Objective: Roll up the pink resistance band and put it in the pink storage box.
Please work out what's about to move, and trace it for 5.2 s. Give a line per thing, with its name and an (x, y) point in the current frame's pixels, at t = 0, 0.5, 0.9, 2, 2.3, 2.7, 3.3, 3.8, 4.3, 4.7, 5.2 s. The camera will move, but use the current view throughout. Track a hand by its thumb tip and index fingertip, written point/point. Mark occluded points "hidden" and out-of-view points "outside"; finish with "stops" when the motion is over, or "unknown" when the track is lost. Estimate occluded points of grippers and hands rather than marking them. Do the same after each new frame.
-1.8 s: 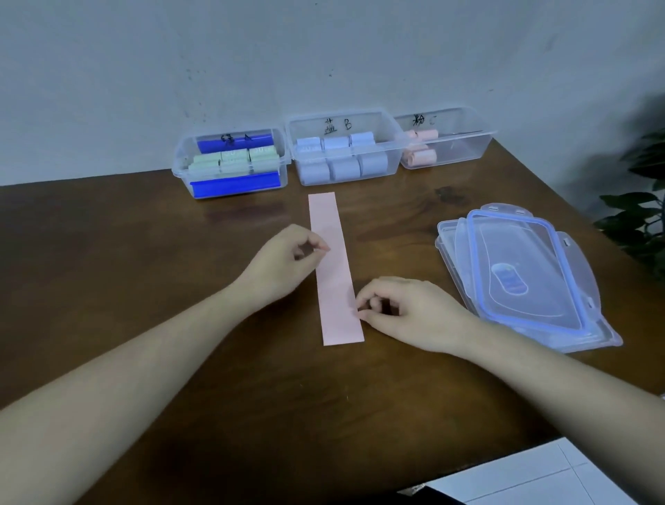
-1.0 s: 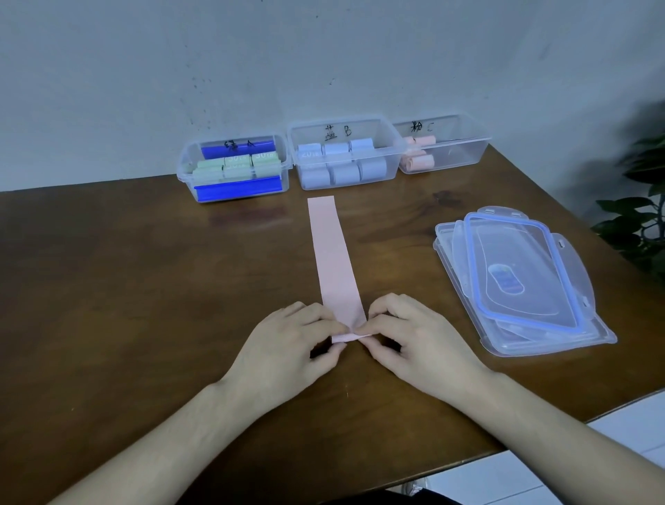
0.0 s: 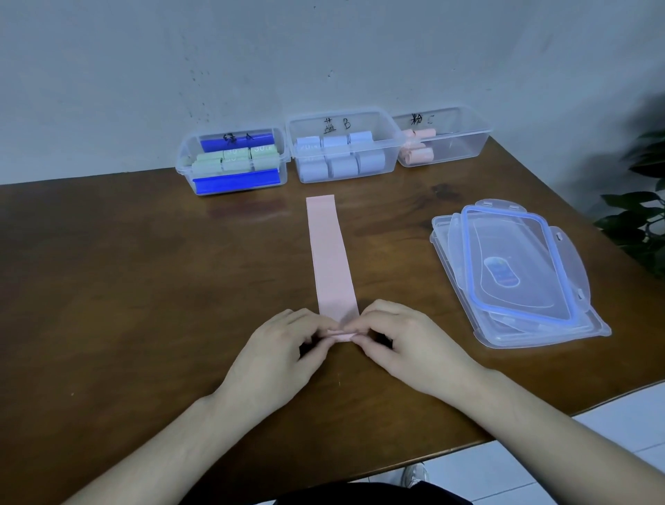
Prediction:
pink resistance band: (330, 268) (330, 266) (330, 262) (328, 255) (328, 254) (328, 251) (328, 246) (327, 241) (326, 236) (326, 234) (325, 230)
left hand: (336, 341)/(343, 333) (336, 345)/(339, 342) (340, 326)/(343, 332) (334, 325)/(338, 320) (331, 313)/(337, 315) (327, 312)/(335, 306) (322, 302)/(331, 294) (324, 292)/(330, 284) (322, 278)/(328, 271) (318, 276)/(326, 266) (317, 268)/(326, 253)
right hand: (355, 338)/(341, 330) (353, 340)/(344, 334) (353, 330)/(345, 329) (350, 318)/(340, 314) (352, 320)/(343, 309) (349, 312)/(339, 298) (354, 301)/(339, 292) (351, 287)/(340, 279) (346, 277)/(337, 269) (343, 271)/(337, 265) (344, 261)/(334, 254)

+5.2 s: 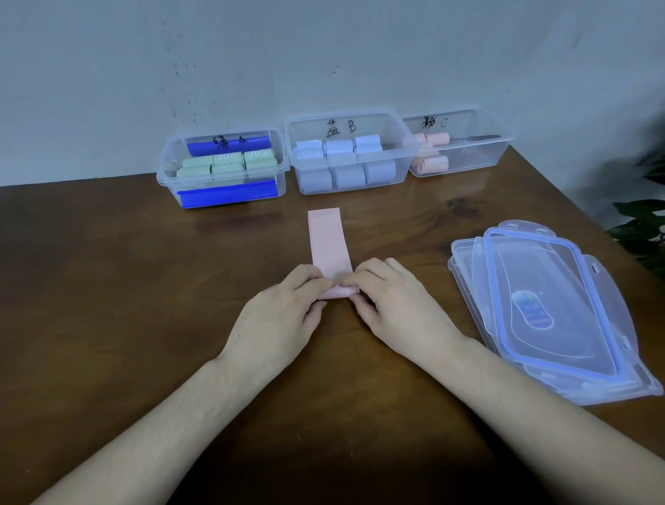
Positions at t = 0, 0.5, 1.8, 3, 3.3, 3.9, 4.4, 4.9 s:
pink resistance band: (330, 256) (330, 253) (326, 242) (337, 333) (336, 329) (335, 318) (333, 304) (326, 287)
left hand: (323, 303)/(333, 284) (321, 289)/(332, 272) (322, 264)/(328, 250) (332, 365)/(336, 351) (330, 363)/(335, 345) (320, 345)/(330, 327) (314, 327)/(322, 310) (316, 293)/(323, 274)
right hand: (352, 294)/(341, 284) (348, 284)/(339, 276) (338, 261)/(328, 250) (356, 362)/(341, 340) (355, 350)/(341, 336) (347, 331)/(335, 308) (341, 316)/(334, 293) (339, 293)/(326, 276)

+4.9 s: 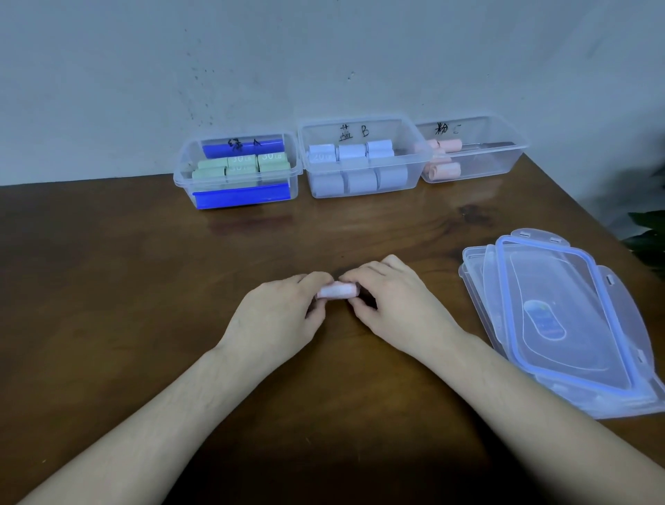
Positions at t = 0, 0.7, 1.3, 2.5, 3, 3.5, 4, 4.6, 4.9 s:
pink resistance band: (337, 291) (393, 272) (493, 208) (479, 133) (459, 150) (459, 152) (458, 150) (461, 147) (481, 140)
left hand: (326, 297)/(334, 278) (397, 270)/(404, 248) (494, 222)/(481, 180) (468, 123)/(467, 111) (440, 143)/(439, 152) (442, 147)/(441, 151) (443, 147)/(444, 149) (446, 143)/(446, 147) (470, 140)/(482, 137)
right hand: (350, 297)/(337, 280) (389, 300)/(404, 281) (479, 238)/(477, 175) (487, 141)/(475, 133) (467, 154)/(455, 148) (463, 159)/(456, 149) (459, 160)/(454, 148) (463, 154)/(463, 144) (491, 132)/(484, 135)

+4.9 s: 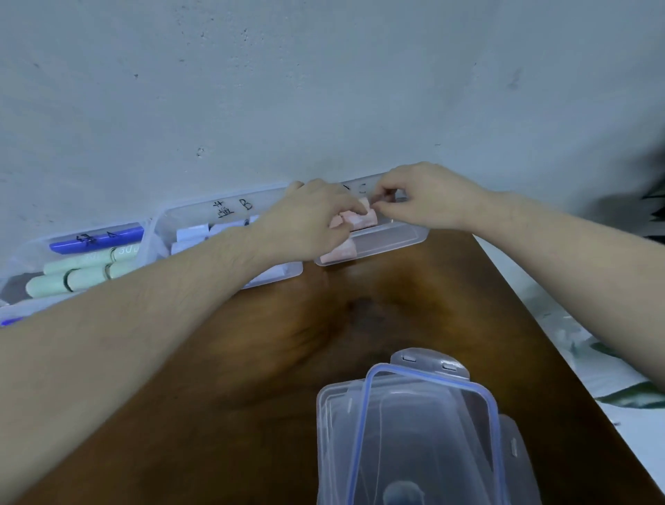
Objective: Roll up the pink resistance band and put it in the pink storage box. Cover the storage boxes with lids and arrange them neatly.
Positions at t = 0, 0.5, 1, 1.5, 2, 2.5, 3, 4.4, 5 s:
pink resistance band: (361, 219) (367, 227) (367, 227) (367, 227) (367, 227) (384, 247) (403, 269) (400, 298) (400, 298)
clear lid with blue rim: (428, 448) (405, 468) (424, 387) (390, 248) (376, 259) (367, 256) (381, 265) (402, 279) (405, 282)
clear storage box for pink bands: (371, 224) (371, 224) (371, 224) (371, 224) (371, 224) (368, 212) (390, 268) (418, 314) (419, 316)
left hand: (345, 221)/(366, 212) (390, 407)/(377, 385) (358, 368)/(363, 370) (297, 278)/(343, 348) (308, 312)/(319, 301) (290, 275)/(285, 250) (307, 276)/(290, 242) (344, 309)/(310, 272) (337, 307)/(343, 287)
right hand: (378, 204)/(375, 206) (425, 369)/(420, 351) (466, 285)/(471, 299) (522, 168)/(508, 170) (504, 190)/(483, 189) (424, 214)/(425, 219) (479, 257)/(480, 275) (482, 259)/(492, 246) (486, 254)/(501, 289)

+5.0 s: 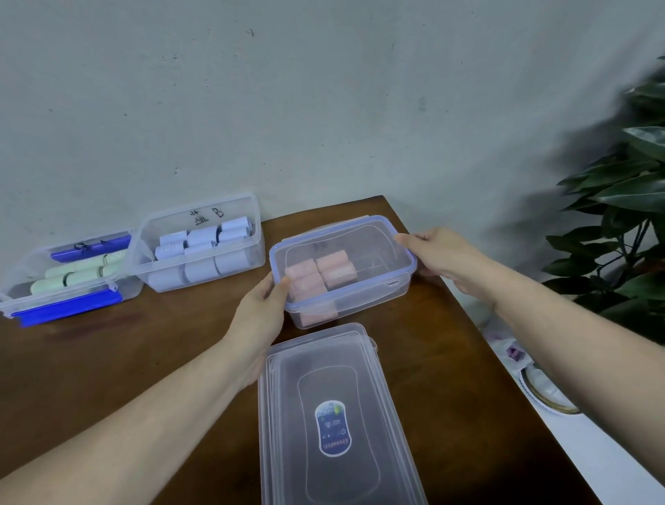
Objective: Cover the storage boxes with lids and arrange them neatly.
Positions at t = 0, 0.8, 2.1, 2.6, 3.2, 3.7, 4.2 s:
plain clear lid: (335, 420) (335, 420) (259, 435) (78, 373) (115, 339) (177, 238) (179, 237)
left hand: (283, 278)/(290, 265) (353, 296)/(359, 271) (162, 346)/(175, 347) outside/(33, 367) (19, 332)/(28, 283) (109, 260)/(105, 241) (116, 248)/(111, 236)
right hand: (399, 233)/(408, 257) (341, 227)/(331, 227) (275, 384)/(297, 391) (149, 386)/(133, 380) (178, 299)/(190, 270) (234, 219)/(245, 208) (250, 228)/(239, 234)

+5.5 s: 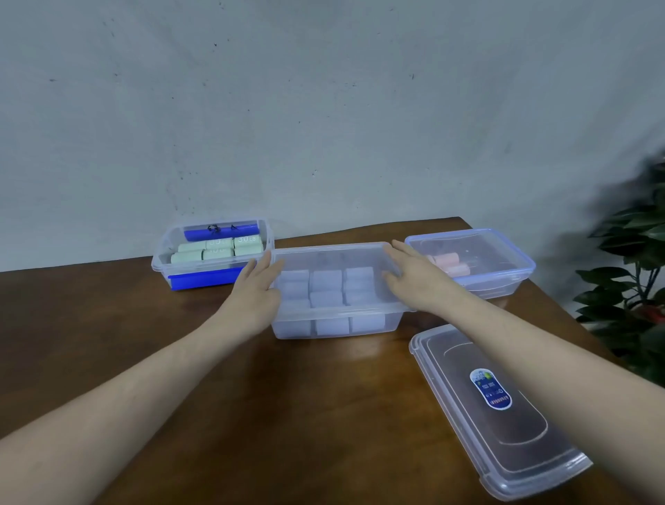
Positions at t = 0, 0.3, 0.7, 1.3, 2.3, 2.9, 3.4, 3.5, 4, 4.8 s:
plain clear lid: (336, 279) (338, 277) (340, 279) (342, 277) (343, 275) (343, 276) (347, 277) (353, 274) (359, 275) (359, 275)
clear lid with blue label: (492, 390) (492, 390) (492, 390) (492, 390) (492, 390) (492, 390) (492, 390) (492, 390) (492, 390) (445, 403)
clear storage box for blue bands: (336, 296) (339, 294) (341, 294) (342, 293) (343, 291) (343, 292) (346, 292) (353, 289) (358, 292) (358, 292)
left hand: (269, 290)/(285, 255) (301, 272)/(294, 252) (330, 319)/(329, 266) (334, 310)/(338, 269) (334, 308)/(343, 278) (335, 314)/(351, 280) (339, 316)/(359, 284) (348, 314)/(367, 282) (417, 373)/(418, 358) (407, 437)/(421, 393)
right hand: (388, 268)/(384, 242) (356, 259)/(363, 236) (367, 244)/(359, 245) (360, 237)/(353, 244) (355, 235)/(349, 243) (356, 240)/(347, 245) (362, 239)/(353, 239) (373, 245)/(361, 236) (478, 307)/(460, 309) (450, 368)/(445, 354)

